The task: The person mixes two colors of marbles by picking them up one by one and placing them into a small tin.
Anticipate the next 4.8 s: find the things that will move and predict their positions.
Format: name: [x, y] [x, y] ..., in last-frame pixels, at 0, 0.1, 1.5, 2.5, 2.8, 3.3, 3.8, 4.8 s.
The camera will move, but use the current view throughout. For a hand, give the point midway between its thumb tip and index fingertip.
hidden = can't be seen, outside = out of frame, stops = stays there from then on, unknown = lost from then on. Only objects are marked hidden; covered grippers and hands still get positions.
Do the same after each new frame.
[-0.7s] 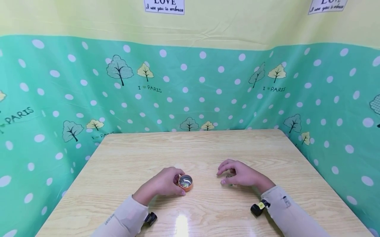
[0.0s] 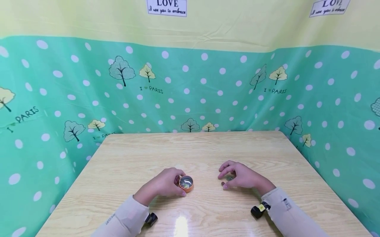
red marble: [223, 184] [223, 184] [223, 183] [223, 183] [220, 181] [217, 179] [214, 177] [203, 178]
right hand: [219, 184] [219, 184] [221, 187] [220, 186] [218, 183] [215, 181] [212, 180] [200, 182]

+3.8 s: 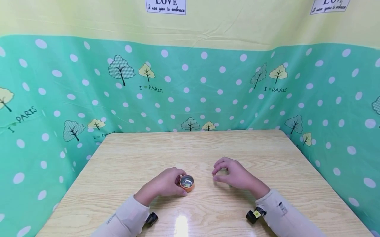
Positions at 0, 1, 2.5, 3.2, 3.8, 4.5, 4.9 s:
red marble: [214, 176] [203, 178] [193, 177] [192, 180] [191, 180] [192, 181] hidden
right hand: [212, 179] [200, 181] [190, 181] [189, 184] [189, 184] [190, 183] [192, 183]

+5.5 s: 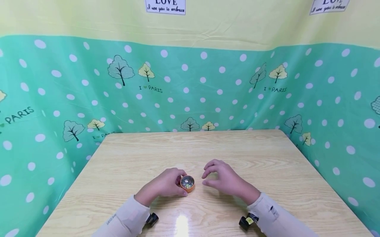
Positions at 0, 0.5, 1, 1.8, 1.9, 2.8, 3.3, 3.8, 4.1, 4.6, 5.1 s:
green glass marble: hidden hidden [228, 178] [228, 180] [228, 180] [228, 179] [227, 178] [226, 175] [225, 173] [223, 169] [220, 170]
right hand: [201, 182] [213, 174] [220, 174] [227, 178] [227, 178] [227, 180] [227, 180] [225, 177] [224, 174] [222, 170] [218, 173]

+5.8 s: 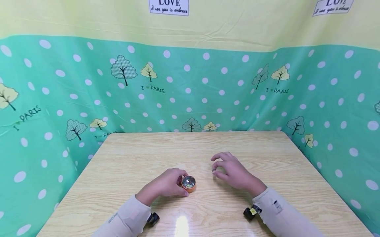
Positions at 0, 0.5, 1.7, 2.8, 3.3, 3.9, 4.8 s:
green glass marble: [213, 171] [208, 170] [199, 174] [195, 175] [195, 177] hidden hidden
right hand: [212, 175] [206, 173] [197, 176] [192, 178] [192, 179] [192, 180] [196, 179]

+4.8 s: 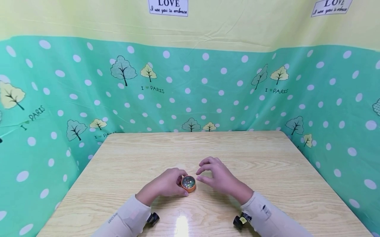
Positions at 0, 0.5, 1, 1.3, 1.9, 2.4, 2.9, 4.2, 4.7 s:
right hand: [195, 179] [199, 179] [205, 180] [210, 177] [223, 174] [229, 179] stops

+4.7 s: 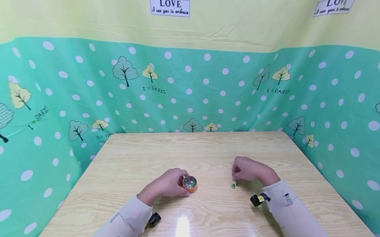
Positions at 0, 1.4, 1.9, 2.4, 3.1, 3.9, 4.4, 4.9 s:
green glass marble: [233, 178] [222, 163] [219, 164] [214, 168] [209, 169] [202, 168] [200, 169] [199, 170]
right hand: [233, 180] [221, 167] [218, 169] [212, 172] [207, 173] [200, 171] [198, 172] [196, 174]

